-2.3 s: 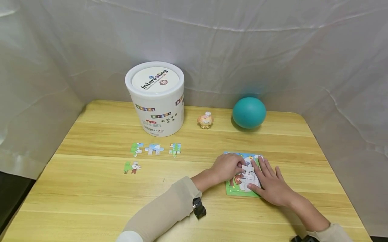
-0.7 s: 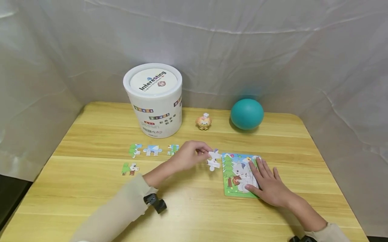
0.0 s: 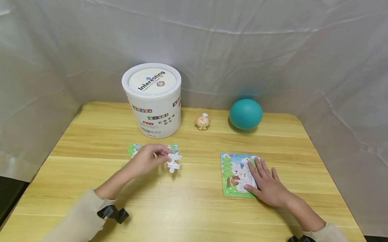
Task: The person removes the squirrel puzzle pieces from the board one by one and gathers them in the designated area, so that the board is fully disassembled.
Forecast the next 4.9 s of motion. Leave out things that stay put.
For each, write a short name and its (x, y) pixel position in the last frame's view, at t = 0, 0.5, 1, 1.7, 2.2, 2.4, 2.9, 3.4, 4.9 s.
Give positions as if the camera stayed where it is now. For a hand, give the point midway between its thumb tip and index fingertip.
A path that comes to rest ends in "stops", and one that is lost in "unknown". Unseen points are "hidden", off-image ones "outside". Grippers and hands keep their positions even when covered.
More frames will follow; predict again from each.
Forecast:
gray squirrel face and torso puzzle piece: (173, 162) (148, 165) (147, 170) (148, 167) stops
left hand: (172, 158) (146, 162) (145, 166) (147, 162) (176, 159) (196, 160) (235, 167) (247, 172) (250, 172)

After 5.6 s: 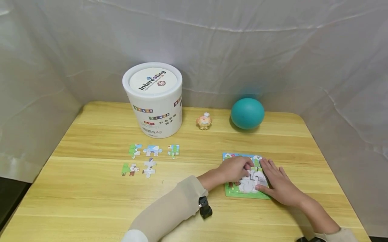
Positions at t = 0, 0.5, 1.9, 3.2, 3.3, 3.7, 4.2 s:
gray tail and green grass edge puzzle piece: (256, 173) (235, 164) (170, 167) hidden hidden hidden (171, 168)
left hand: (253, 169) (232, 159) (167, 164) (191, 165) (197, 164) (216, 167) (234, 177)

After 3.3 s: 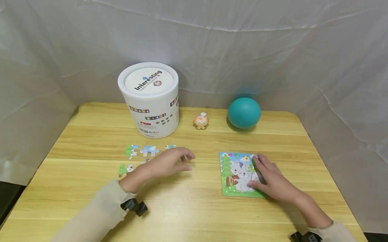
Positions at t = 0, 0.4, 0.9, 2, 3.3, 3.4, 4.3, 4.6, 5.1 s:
acorn and tree trunk corner puzzle piece: (230, 186) (230, 186) (230, 186) (231, 185) (212, 170) (204, 171) (140, 181) (122, 187) (117, 191)
left hand: (194, 164) (213, 167) (231, 176) (232, 179) (211, 163) (204, 164) (139, 174) (123, 179) (119, 183)

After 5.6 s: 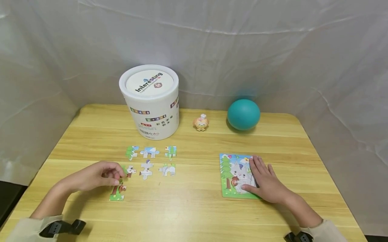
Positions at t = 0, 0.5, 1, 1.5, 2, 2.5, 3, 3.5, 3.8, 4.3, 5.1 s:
gray squirrel lower body puzzle piece: (241, 190) (241, 190) (241, 190) (241, 190) (241, 190) (244, 187) (244, 187) (244, 187) (244, 187) (245, 187) (218, 173)
left hand: (123, 181) (166, 166) (213, 169) (236, 179) (241, 183) (242, 184) (241, 186) (241, 186) (241, 186) (242, 183) (214, 172)
right hand: (248, 171) (250, 168) (255, 171) (256, 173) unknown

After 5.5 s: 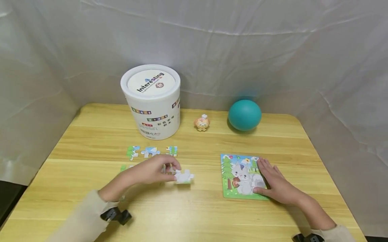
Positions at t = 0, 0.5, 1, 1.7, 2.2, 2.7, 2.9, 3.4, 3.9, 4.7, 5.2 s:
gray squirrel lower body puzzle piece: (184, 177) (152, 182) (146, 192) stops
left hand: (180, 175) (148, 181) (143, 189) (147, 179) (184, 168) (228, 171) (240, 174) (252, 177) (256, 181) (256, 184) (257, 184)

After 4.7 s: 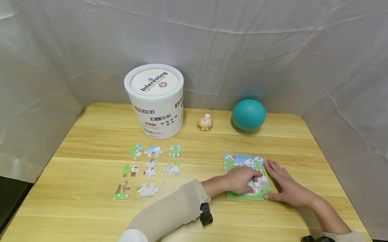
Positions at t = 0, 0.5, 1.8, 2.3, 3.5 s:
green grass and gray tail corner puzzle piece: (262, 188) (262, 187) (227, 175) (193, 175) (172, 189)
left hand: (259, 184) (261, 185) (228, 171) (195, 170) (174, 185)

